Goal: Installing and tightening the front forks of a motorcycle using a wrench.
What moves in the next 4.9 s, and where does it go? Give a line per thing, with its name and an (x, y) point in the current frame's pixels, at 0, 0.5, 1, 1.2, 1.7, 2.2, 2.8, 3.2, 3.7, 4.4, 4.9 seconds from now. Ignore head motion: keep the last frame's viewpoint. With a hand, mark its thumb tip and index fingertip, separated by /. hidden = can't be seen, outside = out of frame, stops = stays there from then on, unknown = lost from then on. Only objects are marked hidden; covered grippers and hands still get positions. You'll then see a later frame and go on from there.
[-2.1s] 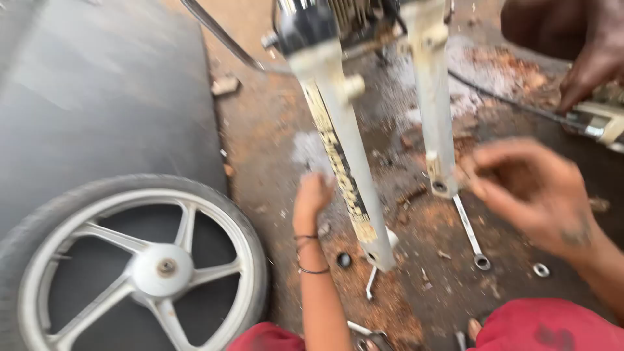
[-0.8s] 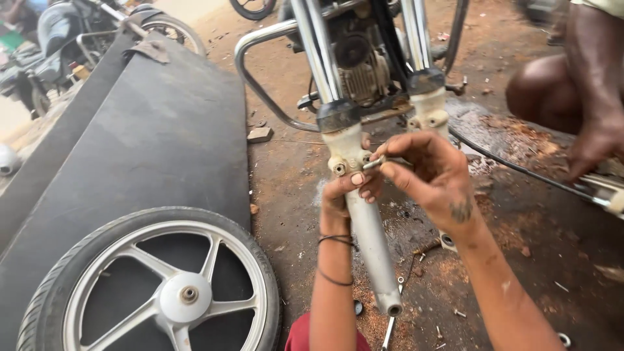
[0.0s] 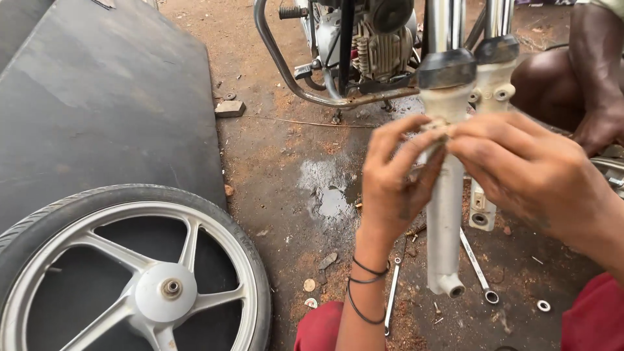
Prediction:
silver fork leg: (446, 193) (441, 188) (450, 189) (447, 189) (458, 194) (461, 202) (457, 184) (453, 181) (455, 177) (461, 188) (458, 186)
silver hex bolt: (444, 133) (447, 130) hidden hidden hidden hidden (468, 125) (464, 127) (459, 131) hidden hidden
left hand: (441, 149)/(430, 126) (443, 143)/(438, 127) (450, 146)/(445, 124) (450, 148)/(443, 126) (454, 146)/(447, 120) (455, 143)/(440, 123) (459, 145)/(455, 116) (459, 134)/(464, 115) (467, 143)/(454, 119) (458, 151)/(472, 127) (446, 145)/(461, 122)
right hand: (464, 163)/(459, 142) (450, 154)/(453, 136) (474, 164)/(442, 131) (472, 154)/(444, 127) (455, 149)/(440, 135) (444, 158)/(445, 112) (465, 136)/(476, 106) (486, 131)/(495, 109) (495, 110)/(499, 101) (502, 114)/(505, 94) (487, 127)/(486, 105)

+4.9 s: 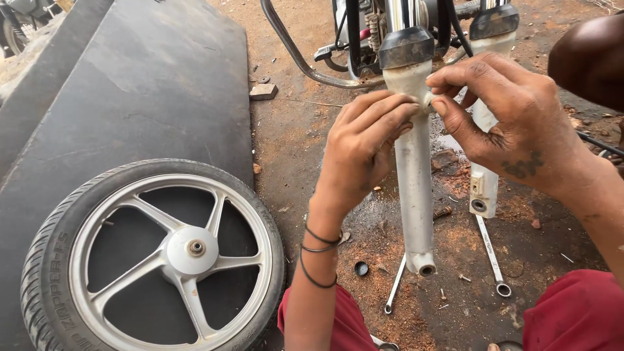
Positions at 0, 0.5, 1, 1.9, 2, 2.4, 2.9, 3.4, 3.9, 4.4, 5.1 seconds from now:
silver fork leg: (413, 168) (420, 164) (420, 166) (406, 175) (408, 175) (391, 178) (385, 169) (383, 174) (381, 172) (388, 177) (379, 178)
left hand: (398, 125)/(409, 101) (409, 126)/(409, 99) (411, 122)/(409, 96) (406, 122)/(395, 105) (405, 123)/(397, 107) (387, 125)/(380, 97) (381, 117)/(370, 96) (381, 123)/(361, 90) (377, 117)/(366, 91) (383, 123)/(368, 92) (380, 122)/(371, 88)
right hand: (436, 107)/(436, 84) (435, 113)/(437, 90) (429, 125)/(420, 92) (410, 133)/(397, 91) (419, 145)/(383, 104) (422, 131)/(366, 142) (392, 122)/(374, 71) (366, 122)/(341, 75) (385, 131)/(344, 112) (404, 135)/(356, 138) (414, 114)/(350, 147)

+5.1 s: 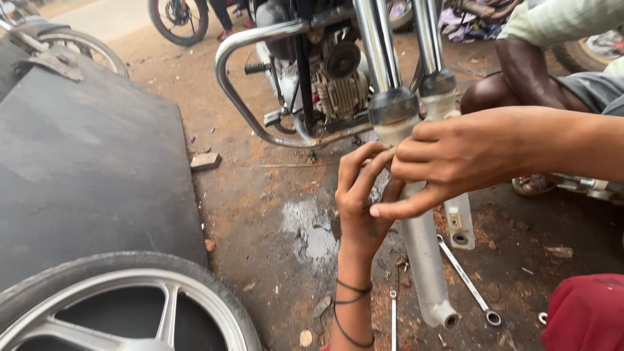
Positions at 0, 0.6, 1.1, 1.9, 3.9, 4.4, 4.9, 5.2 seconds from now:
silver fork leg: (419, 229) (421, 221) (420, 219) (427, 208) (391, 201) stops
silver hex bolt: hidden hidden hidden hidden (388, 148) (378, 152) (376, 159) (380, 156)
left hand: (401, 177)/(390, 149) (398, 172)/(392, 143) (400, 170)/(392, 141) (296, 173)/(298, 161) unknown
right hand: (425, 164)/(377, 205) (423, 161)/(377, 208) (424, 160)/(371, 185) (415, 169)/(373, 165) (397, 174)/(360, 157) (385, 174)/(351, 158) (395, 172)/(350, 171) (398, 161)/(357, 162)

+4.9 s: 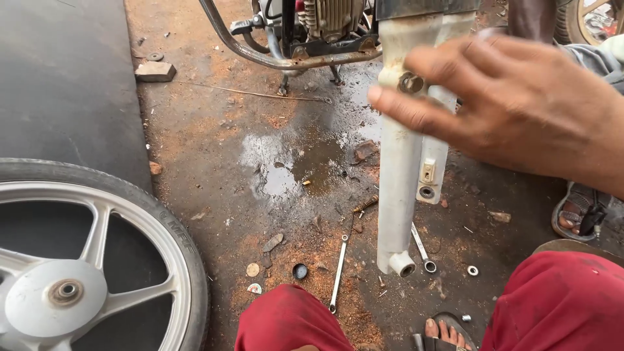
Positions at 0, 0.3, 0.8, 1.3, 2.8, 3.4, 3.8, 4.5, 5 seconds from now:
silver fork leg: (401, 151) (401, 151) (415, 151) (425, 163) (422, 172) (410, 166) (411, 160) (414, 173) (408, 186)
silver hex bolt: (410, 83) (419, 79) (433, 73) (443, 90) (438, 98) (425, 100) (425, 90) hidden hidden
silver hex bolt: hidden hidden hidden hidden (516, 100) (467, 87) (469, 79) (485, 77) (484, 76)
left hand: (78, 315)/(51, 315) (164, 218)/(142, 209) (442, 94)/(422, 51) (440, 103)/(454, 69) (443, 118)/(447, 88) (425, 109)/(426, 90) (436, 104)/(443, 75) (463, 90)/(464, 77) (466, 88)/(467, 64)
right hand: (428, 110)/(371, 93) (435, 95)/(380, 84) (508, 25)/outside (472, 157)/(460, 128) (532, 127)/(540, 93) (474, 117)/(478, 89) (482, 90)/(494, 69) (487, 94)/(508, 43) (485, 90)/(493, 47)

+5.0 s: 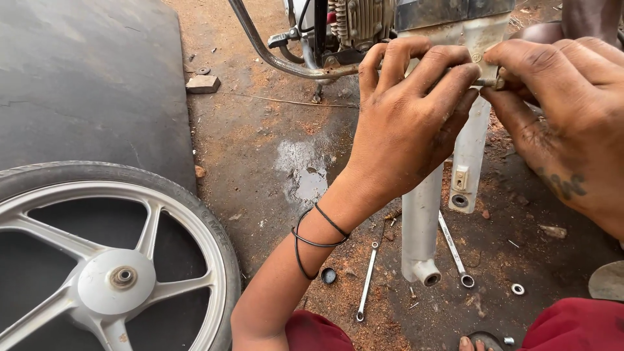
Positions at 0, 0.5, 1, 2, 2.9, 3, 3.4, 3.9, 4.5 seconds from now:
silver fork leg: (423, 190) (432, 190) (430, 190) (429, 183) (435, 178) (448, 186) (459, 181) (460, 184) (477, 185)
left hand: (473, 94)/(471, 71) (468, 106)/(475, 76) (470, 99)/(480, 76) (475, 93)/(474, 73) (474, 99)/(475, 70) (478, 101)/(481, 70) (480, 105)/(478, 75) (476, 109)/(467, 78) (487, 96)/(484, 80)
right hand: (492, 95)/(492, 55) (500, 107)/(466, 54) (484, 112)/(476, 59) (486, 99)/(469, 56) (480, 102)/(493, 25) (480, 106)/(464, 59) (474, 97)/(503, 19) (458, 94)/(495, 13) (467, 110)/(505, 15)

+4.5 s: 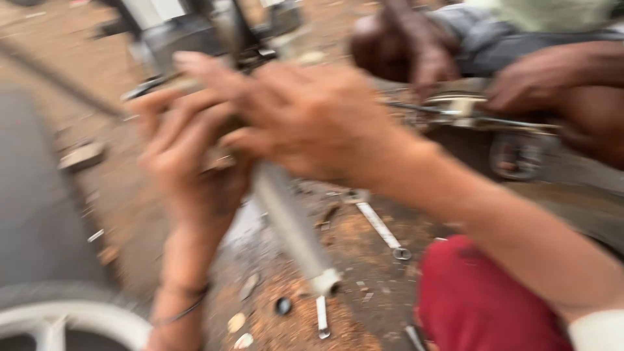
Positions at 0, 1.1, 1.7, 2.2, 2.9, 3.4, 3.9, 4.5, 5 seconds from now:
silver fork leg: (278, 200) (266, 212) (262, 208) (261, 218) (258, 217) (255, 213) (263, 216) (247, 221) (267, 215)
left hand: (252, 124)/(239, 114) (252, 132)/(239, 108) (240, 133)/(224, 117) (237, 142)/(204, 117) (231, 142)/(212, 131) (219, 140)/(214, 132) (219, 148)/(143, 105) (214, 144)/(146, 93) (250, 147)/(229, 127)
right hand: (237, 143)/(205, 67) (238, 144)/(168, 107) (233, 146)/(197, 90) (225, 136)/(197, 85) (237, 152)/(174, 100) (221, 148)/(156, 105) (203, 153)/(160, 110) (185, 138)/(158, 91) (243, 80)/(243, 23)

